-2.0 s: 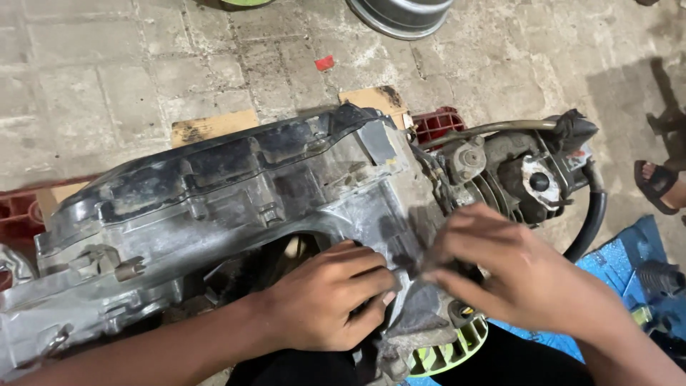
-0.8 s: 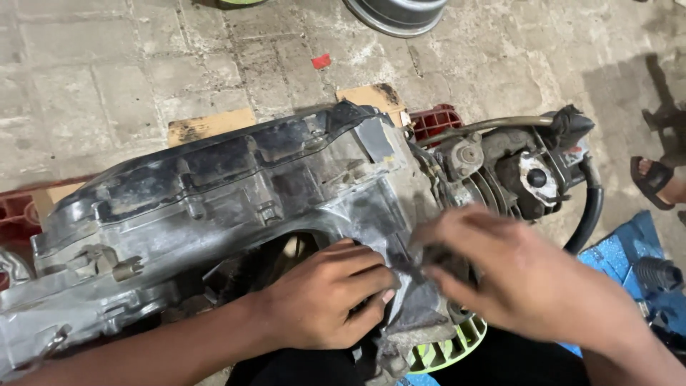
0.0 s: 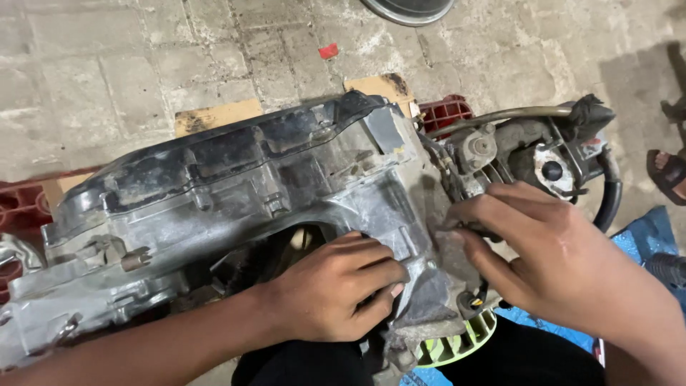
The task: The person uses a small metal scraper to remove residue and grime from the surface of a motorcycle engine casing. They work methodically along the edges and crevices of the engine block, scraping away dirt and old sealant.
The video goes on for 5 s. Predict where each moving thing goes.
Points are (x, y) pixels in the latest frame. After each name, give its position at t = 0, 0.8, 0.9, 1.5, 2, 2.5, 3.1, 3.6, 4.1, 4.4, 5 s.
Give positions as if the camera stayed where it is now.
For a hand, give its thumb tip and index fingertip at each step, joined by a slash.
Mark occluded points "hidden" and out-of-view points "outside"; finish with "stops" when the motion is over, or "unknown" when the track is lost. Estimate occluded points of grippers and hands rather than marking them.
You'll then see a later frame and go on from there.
small thin scraper: (443, 226) (427, 256) (426, 249) (412, 247) (435, 215) (451, 269) (421, 253) (418, 254) (421, 249) (420, 249) (416, 255)
left hand: (401, 286)/(400, 284) (399, 288)/(402, 284) (398, 288)/(399, 286) (399, 288)/(399, 285) (400, 288)/(400, 286) (397, 292)/(417, 278) stops
right hand: (460, 243)/(460, 225) (446, 268)/(431, 256) (438, 265)/(431, 251) (417, 250)/(414, 239) (445, 226)/(439, 218) (467, 274)/(444, 259) (432, 258)/(422, 257) (426, 262)/(417, 258) (429, 255)/(421, 252) (430, 252)/(419, 248) (426, 267)/(418, 261)

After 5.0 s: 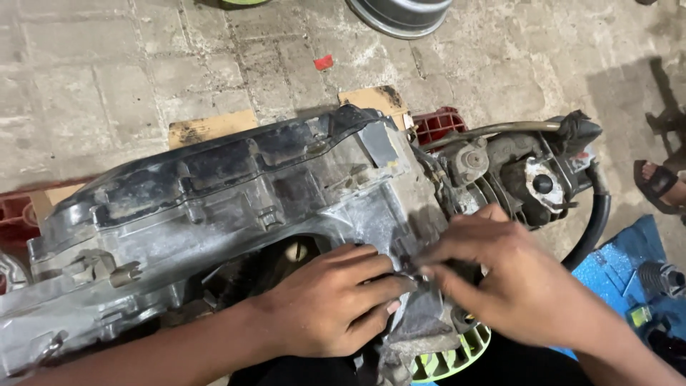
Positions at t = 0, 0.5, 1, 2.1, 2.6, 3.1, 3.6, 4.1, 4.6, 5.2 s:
small thin scraper: (411, 266) (414, 265) (418, 266) (427, 235) (421, 248) (414, 256) (415, 259) (420, 265) (418, 262) (412, 260)
left hand: (392, 301)/(413, 291) (391, 302)/(411, 290) (392, 303)/(409, 293) (398, 305)/(414, 291) (411, 261)/(412, 250) (409, 243)/(381, 266) (404, 248)/(392, 256) (413, 254)/(397, 263) (412, 253)/(402, 261) (411, 250)/(395, 260)
right hand: (421, 279)/(413, 272) (423, 277)/(414, 268) (428, 276)/(420, 268) (430, 253)/(421, 221) (424, 259)/(411, 211) (442, 240)/(440, 221) (440, 243)/(430, 237) (439, 240)/(429, 232) (436, 243)/(427, 233) (416, 271)/(417, 253)

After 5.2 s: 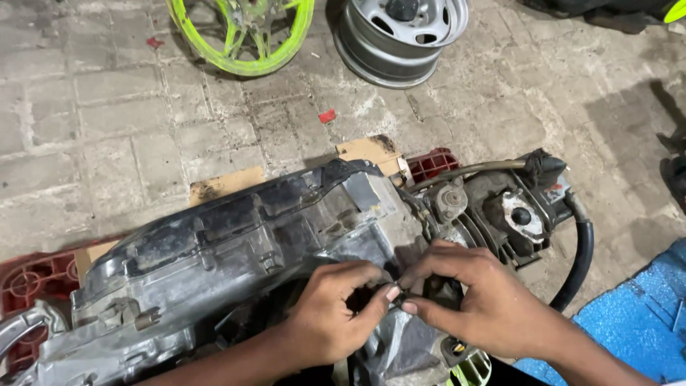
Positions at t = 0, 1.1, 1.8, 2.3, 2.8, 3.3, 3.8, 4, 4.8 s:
small thin scraper: (398, 297) (401, 292) (403, 298) (411, 303) (407, 294) (408, 296) (409, 301) (408, 303) (417, 305)
left hand: (395, 288)/(383, 298) (399, 295)/(394, 295) (400, 294)/(398, 295) (405, 297)/(402, 307) (402, 291)/(400, 295) (401, 293)/(398, 299) (403, 298)/(401, 300) (404, 302)/(402, 303) (408, 311)/(413, 301)
right hand: (401, 307)/(401, 290) (402, 306)/(400, 287) (430, 261)/(417, 251) (430, 259)/(418, 253) (428, 259)/(422, 254) (429, 258)/(421, 250) (433, 256)/(420, 250) (433, 257)/(420, 251) (432, 257)/(417, 245)

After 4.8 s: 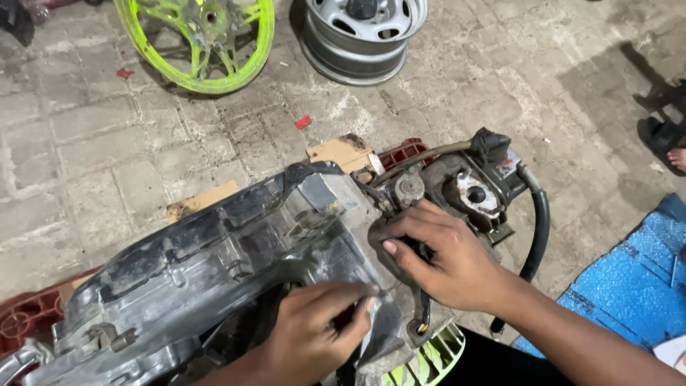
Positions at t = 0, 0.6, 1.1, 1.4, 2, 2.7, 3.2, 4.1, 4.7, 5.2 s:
left hand: (369, 300)/(373, 290) (366, 292)/(370, 285) (365, 296)/(368, 290) (365, 300)/(369, 294) (366, 320)/(372, 303) (365, 313)/(371, 295) (363, 296)/(361, 285) (360, 303)/(368, 295) (370, 302)/(366, 272) (365, 300)/(368, 286)

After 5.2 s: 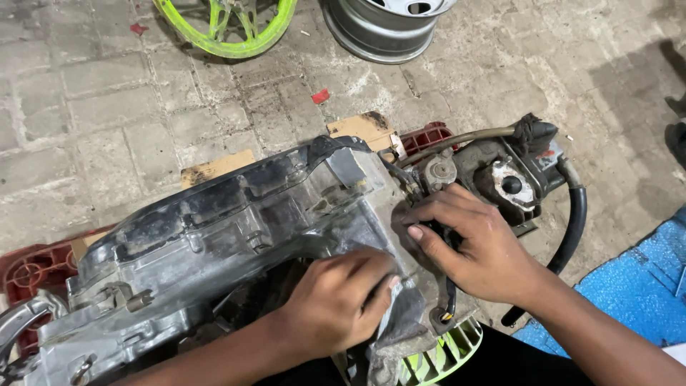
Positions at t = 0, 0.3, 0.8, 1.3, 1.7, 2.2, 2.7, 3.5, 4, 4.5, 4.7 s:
left hand: (389, 282)/(394, 268) (390, 288)/(399, 279) (390, 283)/(397, 276) (389, 275)/(380, 275) (392, 284)/(385, 287) (390, 285)/(381, 288) (396, 293)/(389, 297) (385, 271)/(387, 268) (388, 283)/(380, 286) (388, 287)/(374, 298) (382, 273)/(385, 273)

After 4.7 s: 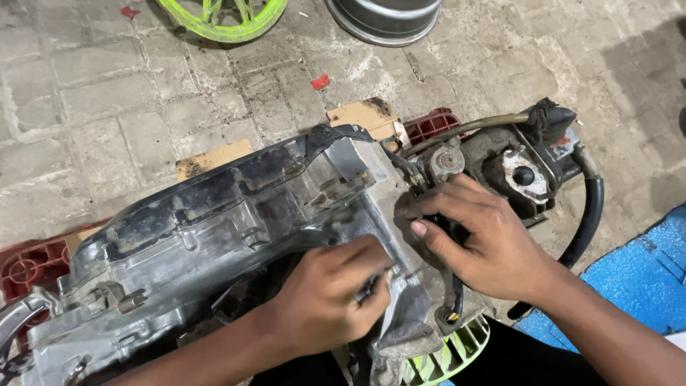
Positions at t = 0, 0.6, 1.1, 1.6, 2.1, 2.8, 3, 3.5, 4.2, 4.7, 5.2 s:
small thin scraper: (389, 268) (393, 274) (392, 273) (401, 275) (402, 271) (408, 282) (419, 308) (414, 289) (417, 295) (412, 285) (416, 280)
left hand: (385, 272)/(388, 272) (379, 281)/(381, 288) (387, 279)/(384, 278) (395, 278)/(392, 280) (395, 273)/(397, 269) (401, 291)/(396, 294) (409, 311)/(400, 315) (407, 294)/(398, 305) (409, 301)/(414, 300) (403, 295)/(409, 295) (408, 295)/(396, 304)

